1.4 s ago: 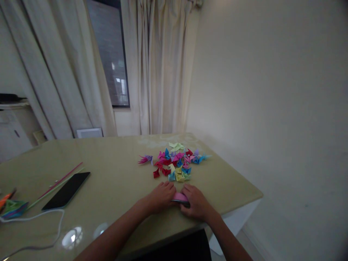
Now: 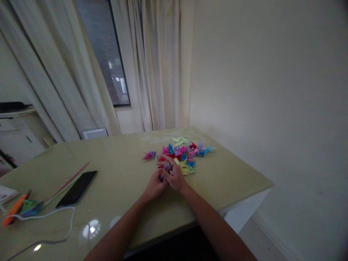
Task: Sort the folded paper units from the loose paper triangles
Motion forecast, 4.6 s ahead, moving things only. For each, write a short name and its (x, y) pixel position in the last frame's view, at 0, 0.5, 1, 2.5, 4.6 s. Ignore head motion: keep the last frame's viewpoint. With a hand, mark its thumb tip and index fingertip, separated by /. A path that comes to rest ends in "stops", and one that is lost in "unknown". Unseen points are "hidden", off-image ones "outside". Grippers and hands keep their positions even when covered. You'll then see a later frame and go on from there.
stack of colored paper triangles: (166, 171) (164, 172) (162, 173) (160, 173) (156, 175)
left hand: (172, 178)/(172, 173) (172, 179)/(172, 173) (172, 177)/(168, 177) (171, 176)/(169, 173) (154, 162)/(156, 170)
right hand: (159, 169)/(159, 159) (158, 171)/(155, 167) (164, 171)/(163, 156) (163, 175)/(161, 159) (152, 180)/(155, 165)

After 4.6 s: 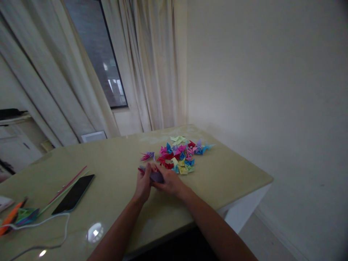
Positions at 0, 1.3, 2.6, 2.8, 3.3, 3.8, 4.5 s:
lavender paper triangle: (157, 176) (166, 160) (164, 168) (164, 168) (164, 168) (164, 168) hidden
light green paper triangle: hidden (160, 164) (186, 150) (190, 148) stops
red paper triangle: hidden hidden (157, 179) (157, 180) (158, 166) (163, 162) (170, 156)
left hand: (151, 162)/(153, 170) (160, 164)/(159, 161) (152, 162)/(152, 167) (154, 161)/(153, 166) (156, 162)/(155, 163) (155, 160)/(154, 165) (157, 161)/(157, 166)
right hand: (150, 181)/(152, 166) (162, 163)/(164, 163) unknown

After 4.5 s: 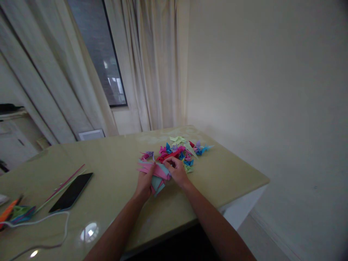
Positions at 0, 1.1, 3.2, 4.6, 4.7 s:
right hand: (163, 162)/(163, 164) (167, 158)/(167, 161) (178, 148)/(179, 145) (168, 157)/(170, 150) (159, 168)/(159, 166)

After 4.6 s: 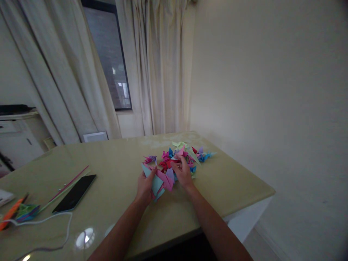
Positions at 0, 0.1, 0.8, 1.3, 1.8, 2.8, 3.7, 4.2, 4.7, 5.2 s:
stack of colored paper triangles: (155, 181) (155, 182) (156, 185) (158, 190) (159, 189) (160, 188) (157, 190) (153, 188) (155, 185) (157, 183)
pink paper triangle: (165, 179) (166, 179) (178, 155) (178, 155) hidden hidden hidden hidden hidden hidden
light blue paper triangle: (154, 181) (155, 182) (155, 184) (162, 173) (176, 150) hidden hidden hidden hidden hidden
pink paper triangle: hidden hidden hidden (158, 190) (170, 177) (189, 155) stops
light blue paper triangle: hidden hidden hidden hidden hidden (160, 189) (159, 193) (165, 170) (170, 160) (170, 160)
right hand: (171, 162)/(173, 156) (162, 173)/(162, 171) (159, 177)/(161, 178) (166, 168)/(168, 171) (174, 160)/(175, 157) (164, 169)/(164, 168) (159, 176)/(162, 177) (173, 162)/(174, 167) (163, 171)/(163, 171) (156, 183)/(161, 183)

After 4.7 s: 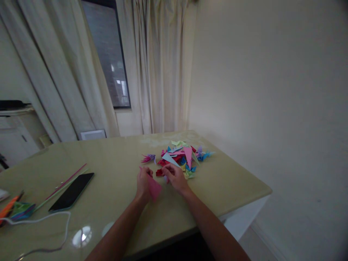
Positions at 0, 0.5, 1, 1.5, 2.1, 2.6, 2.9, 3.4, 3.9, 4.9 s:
stack of colored paper triangles: (154, 184) (156, 181) (158, 175) hidden hidden hidden hidden hidden hidden hidden
pile of folded paper units: (177, 159) (177, 159) (177, 159) (177, 159) (177, 159) (177, 159) (177, 159) (177, 159) (178, 162) (164, 157)
lavender paper triangle: (170, 176) (170, 176) (170, 176) (170, 176) (170, 176) (170, 176) (170, 176) (170, 176) (170, 176) (178, 188)
light blue paper triangle: (169, 159) (169, 159) (169, 159) (169, 159) (169, 159) (169, 159) (169, 159) (169, 159) (169, 159) (179, 165)
pink paper triangle: hidden (157, 182) (162, 167) (190, 162) (190, 162) (190, 162) (190, 162) (190, 162) (190, 162) (185, 158)
pink paper triangle: hidden hidden (158, 178) (157, 178) (162, 172) (164, 170) (172, 161) (180, 150) (180, 150) hidden
pink and purple folded paper unit: (149, 158) (149, 158) (149, 158) (149, 158) (149, 158) (149, 158) (149, 158) (149, 158) (161, 156) hidden
right hand: (162, 169)/(162, 169) (155, 181)/(160, 181) (162, 169)/(164, 175) (169, 163)/(170, 159) (164, 166)/(163, 170) (168, 165)/(164, 166) (175, 159)/(172, 158) (187, 153)/(188, 150) (193, 147)/(197, 145) (166, 148)/(164, 148)

